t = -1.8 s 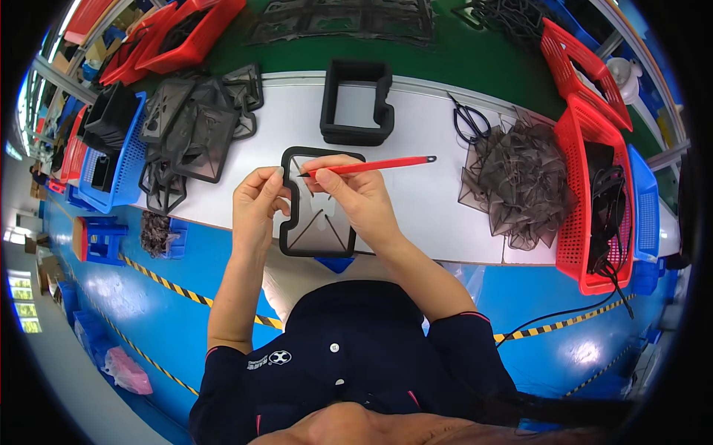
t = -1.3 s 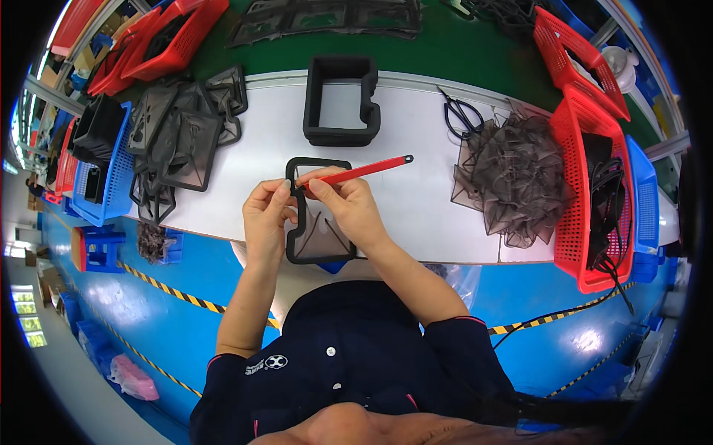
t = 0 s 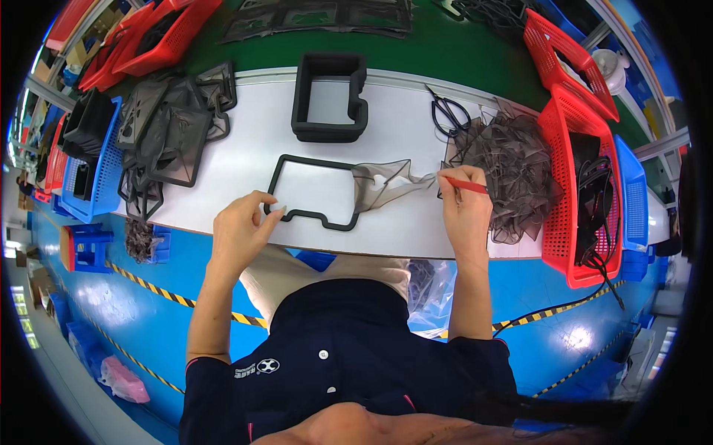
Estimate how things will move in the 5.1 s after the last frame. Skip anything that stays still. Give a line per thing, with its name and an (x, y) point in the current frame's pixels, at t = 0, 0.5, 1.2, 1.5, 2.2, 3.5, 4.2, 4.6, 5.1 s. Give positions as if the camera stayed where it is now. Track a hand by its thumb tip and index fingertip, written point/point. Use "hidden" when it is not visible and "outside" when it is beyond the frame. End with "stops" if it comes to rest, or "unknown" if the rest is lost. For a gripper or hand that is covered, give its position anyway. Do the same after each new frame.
red flat blade tool: (466, 185) (408, 155) (527, 186) (412, 187) (346, 196) (550, 192) (311, 209) (302, 224) (401, 197)
black notched rubber gasket: (314, 192) (308, 210) (294, 197) (318, 215) (303, 222) (241, 210) (292, 215) stops
translucent gray film: (390, 184) (373, 197) (478, 170) hidden hidden hidden hidden hidden hidden
left hand: (274, 209)/(269, 203) (305, 181)/(295, 176) (325, 201)/(314, 187) (293, 199)/(291, 180) (263, 206)/(279, 196) (210, 196)/(215, 200) (251, 192)/(234, 211) (268, 207)/(254, 216) (319, 211)/(304, 208)
right hand: (448, 179)/(449, 174) (397, 180)/(396, 178) (489, 160)/(488, 148) (361, 190)/(345, 177) (297, 203)/(283, 197) (534, 174)/(533, 169) (341, 208)/(350, 208) (316, 232)/(331, 222) (367, 193)/(355, 190)

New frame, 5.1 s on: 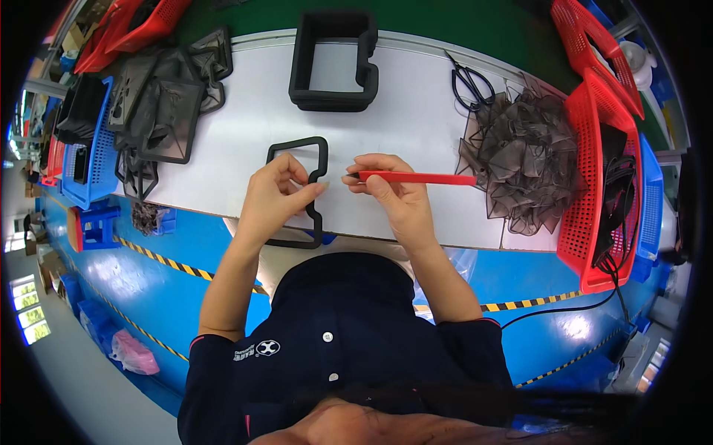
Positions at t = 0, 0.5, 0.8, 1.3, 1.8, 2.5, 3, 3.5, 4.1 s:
red flat blade tool: (412, 178) (395, 209) (398, 213) (399, 217) (543, 193) (413, 162) (404, 99) (376, 43) (348, 70)
black notched rubber gasket: (295, 192) (298, 208) (302, 211) (300, 211) (309, 202) (318, 197) (316, 83) (332, 52) (331, 54)
left hand: (321, 188)/(304, 184) (324, 210)/(318, 195) (327, 213)/(322, 195) (329, 212)/(321, 196) (328, 193)/(326, 172) (284, 158)/(281, 148) (281, 19)/(282, 9) (316, 6)/(313, 2) (326, 15)/(321, 7)
right hand: (374, 172)/(360, 168) (345, 205)/(335, 191) (346, 206)/(337, 193) (346, 208)/(337, 196) (507, 162)/(506, 148) (423, 178)/(423, 169) (376, 123)/(391, 117) (364, 74)/(386, 46) (363, 86)/(378, 56)

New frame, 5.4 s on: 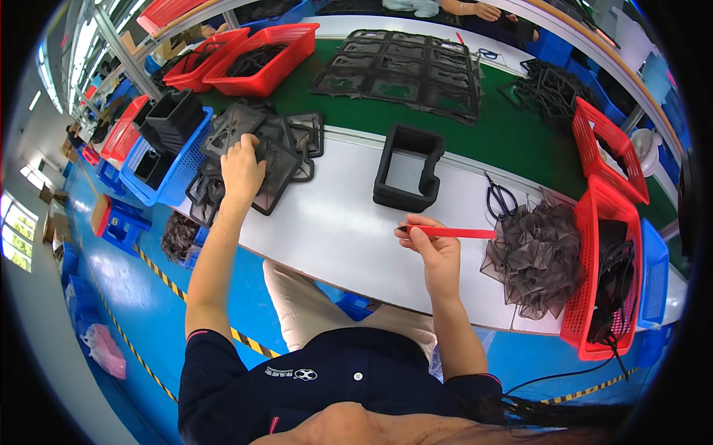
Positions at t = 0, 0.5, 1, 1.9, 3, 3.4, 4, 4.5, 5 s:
red flat blade tool: (448, 233) (434, 245) (421, 248) (408, 256) (573, 275) (580, 260) (575, 264) (483, 262) (437, 252)
black notched rubber gasket: (267, 178) (312, 206) (383, 265) (382, 265) (365, 245) (325, 257) (329, 256) (410, 252) (396, 259)
translucent gray film: (270, 178) (309, 204) (375, 275) (375, 270) (480, 260) (543, 270) hidden hidden hidden
left hand: (261, 162)/(253, 140) (309, 197)/(306, 181) (354, 236)/(363, 238) (362, 241)/(367, 239) (308, 239)/(301, 242) (306, 234)/(294, 237) (290, 274)/(313, 265) (367, 226)/(374, 225) (365, 231)/(374, 239)
right hand: (416, 227)/(409, 216) (394, 243)/(382, 231) (383, 245)/(374, 239) (378, 246)/(376, 239) (560, 258)/(561, 254) (568, 255)/(569, 256) (558, 238)/(559, 229) (446, 252)/(435, 239) (395, 250)/(386, 241)

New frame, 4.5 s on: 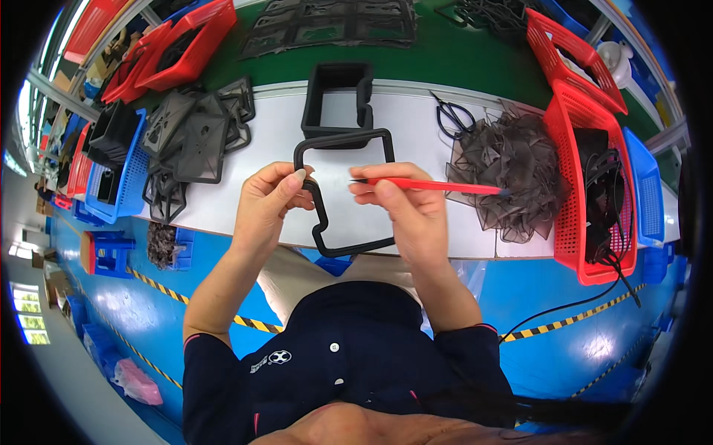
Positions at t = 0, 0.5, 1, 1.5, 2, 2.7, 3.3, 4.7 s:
red flat blade tool: (432, 186) (382, 184) (359, 224) (538, 192) (491, 177) (386, 178) (527, 187) (345, 224)
black notched rubber gasket: (348, 191) (339, 203) (334, 206) (304, 213) (307, 189) (293, 201) (284, 217) (286, 209)
thin rubber strand: hidden hidden hidden (417, 189) (353, 166) (336, 180) (437, 199) hidden
left hand: (295, 174)/(304, 171) (298, 180)/(313, 186) (301, 179)/(313, 173) (255, 187)/(260, 182) (280, 186)/(281, 163) (278, 175)/(272, 172) (256, 203)/(245, 217) (298, 226)/(294, 218)
right hand: (383, 182)/(367, 170) (332, 192)/(322, 185) (324, 197)/(320, 184) (515, 169)/(514, 162) (449, 171)/(448, 164) (365, 213)/(361, 212) (496, 203)/(492, 200) (322, 225)/(315, 219)

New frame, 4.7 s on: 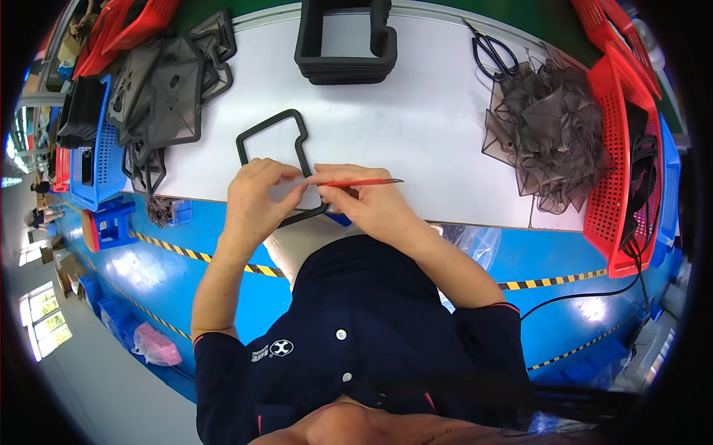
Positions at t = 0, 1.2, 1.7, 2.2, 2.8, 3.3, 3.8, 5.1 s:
red flat blade tool: (356, 182) (378, 169) (332, 148) (315, 112) (275, 124) (271, 119) (265, 135) (251, 150)
black notched rubber gasket: (281, 167) (277, 171) (289, 174) (281, 182) (270, 199) (241, 194) (229, 189) (213, 221)
left hand: (298, 185)/(292, 175) (231, 188)/(248, 161) (284, 158)/(306, 147) (252, 182)/(257, 152) (235, 211)/(232, 192) (224, 194)/(222, 188) (191, 197)/(178, 191) (200, 227)/(188, 198)
right hand: (328, 186)/(317, 177) (331, 193)/(328, 191) (336, 173)/(335, 167) (300, 179)/(294, 160) (272, 196)/(271, 180) (254, 192)/(249, 174) (249, 210)/(241, 186) (245, 215)/(238, 196)

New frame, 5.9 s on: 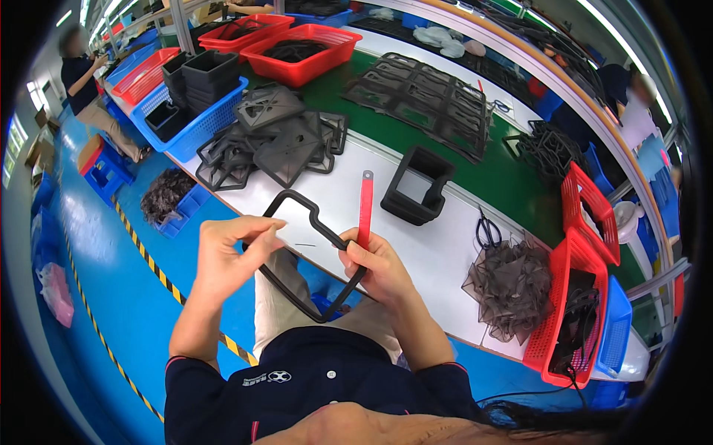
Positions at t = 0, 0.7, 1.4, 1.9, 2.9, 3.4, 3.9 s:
red flat blade tool: (364, 214) (407, 203) (393, 200) (402, 185) (376, 180) (372, 180) (379, 181)
black notched rubber gasket: (309, 256) (343, 241) (334, 244) (342, 240) (339, 263) (331, 262) (333, 259)
left hand: (268, 234)/(273, 227) (285, 309)/(289, 267) (206, 238)/(220, 210) (199, 200)/(212, 173) (309, 237)/(323, 224) (325, 250)/(324, 230) (303, 226)/(333, 205)
right hand: (350, 242)/(338, 243) (390, 229)/(375, 227) (377, 230)/(368, 228) (383, 218)/(371, 214) (371, 218)/(355, 224) (367, 216)/(352, 220) (373, 217)/(357, 223)

